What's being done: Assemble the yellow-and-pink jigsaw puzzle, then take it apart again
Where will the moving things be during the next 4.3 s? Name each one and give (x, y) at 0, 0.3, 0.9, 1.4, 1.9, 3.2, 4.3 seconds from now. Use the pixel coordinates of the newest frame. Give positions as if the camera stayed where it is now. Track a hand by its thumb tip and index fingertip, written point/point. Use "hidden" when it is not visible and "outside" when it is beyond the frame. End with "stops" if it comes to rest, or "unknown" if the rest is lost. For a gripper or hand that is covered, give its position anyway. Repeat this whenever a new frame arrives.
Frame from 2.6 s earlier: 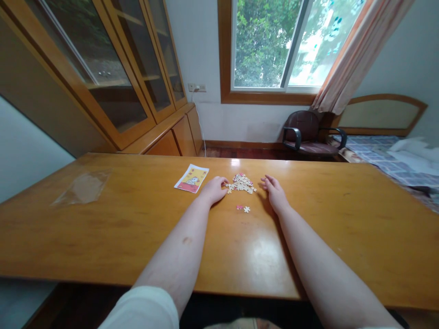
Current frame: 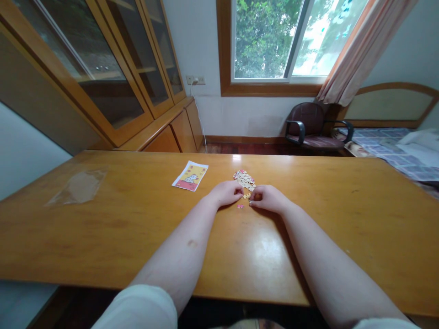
left hand: (242, 195)/(243, 197) (243, 196)/(242, 196) (242, 187)/(240, 192) (241, 185)/(240, 190) (241, 186)/(240, 190) (244, 195)/(246, 193) (242, 192)/(240, 194)
right hand: (251, 203)/(252, 202) (254, 196)/(253, 197) (251, 199)/(251, 203) (252, 192)/(250, 189) (251, 190)/(251, 191) (247, 198)/(247, 200) (255, 188)/(255, 189)

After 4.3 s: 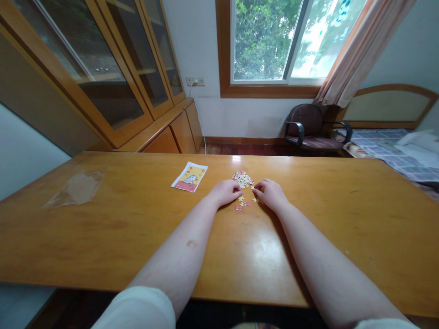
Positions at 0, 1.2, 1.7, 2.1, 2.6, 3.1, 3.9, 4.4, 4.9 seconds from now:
pink jigsaw piece: (248, 204) (241, 211) stops
left hand: (241, 193)/(240, 195) (238, 189)/(240, 187) (245, 195)/(243, 193) (239, 190)/(241, 186) (244, 191)/(241, 193) (234, 185)/(235, 184) stops
right hand: (254, 189)/(254, 190) (241, 205)/(246, 211) (249, 192)/(246, 194) (253, 187)/(255, 195) (251, 187)/(252, 193) (248, 192)/(247, 194) (252, 186)/(252, 191) stops

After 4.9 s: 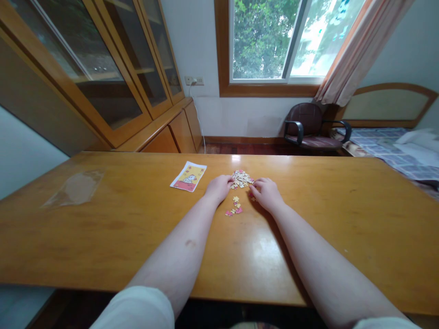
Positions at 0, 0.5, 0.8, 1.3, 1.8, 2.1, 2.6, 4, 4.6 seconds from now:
yellow jigsaw piece: hidden (237, 188) (231, 202) (231, 202) (231, 202) (231, 202) hidden hidden hidden
left hand: (233, 183)/(234, 182) (234, 189)/(239, 189) (227, 182)/(229, 185) (232, 189)/(233, 188) (232, 190)/(235, 192) (232, 189)/(235, 191) (234, 197)/(234, 197) (233, 188)/(237, 190) (233, 185)/(237, 187)
right hand: (251, 186)/(251, 191) (250, 186)/(251, 191) (246, 191)/(246, 194) (240, 200)/(238, 194) (243, 196)/(241, 192) (241, 199)/(239, 190) (244, 194)/(244, 193) (241, 199)/(241, 195) (242, 196)/(244, 196)

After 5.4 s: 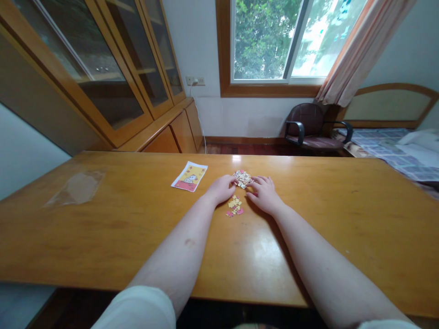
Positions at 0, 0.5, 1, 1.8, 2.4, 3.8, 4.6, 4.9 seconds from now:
right hand: (246, 194)/(244, 188) (243, 198)/(243, 188) (241, 199)/(240, 193) (248, 189)/(247, 193) (255, 186)/(253, 190) (247, 193)/(245, 186) (244, 194)/(244, 194) (250, 190)/(250, 191)

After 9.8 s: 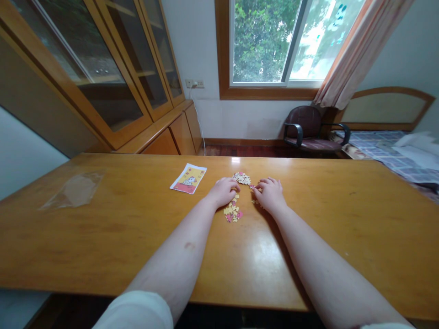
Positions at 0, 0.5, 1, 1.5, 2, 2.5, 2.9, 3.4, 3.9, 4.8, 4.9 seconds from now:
yellow jigsaw piece: (252, 187) (247, 193) (246, 193) (245, 194) (236, 196) (236, 196) (236, 196) hidden hidden hidden hidden
pink jigsaw piece: hidden hidden hidden hidden hidden (246, 183) (247, 186) (243, 195) (240, 194) (233, 202) (233, 202)
right hand: (253, 188)/(254, 190) (251, 193)/(250, 194) (247, 194)/(247, 195) (248, 193)/(246, 192) (253, 188)/(253, 188) (244, 196)/(244, 187) (250, 189)/(247, 189) (247, 195)/(246, 196) (250, 194)/(245, 196) (251, 193)/(249, 189) (252, 192)/(250, 188)

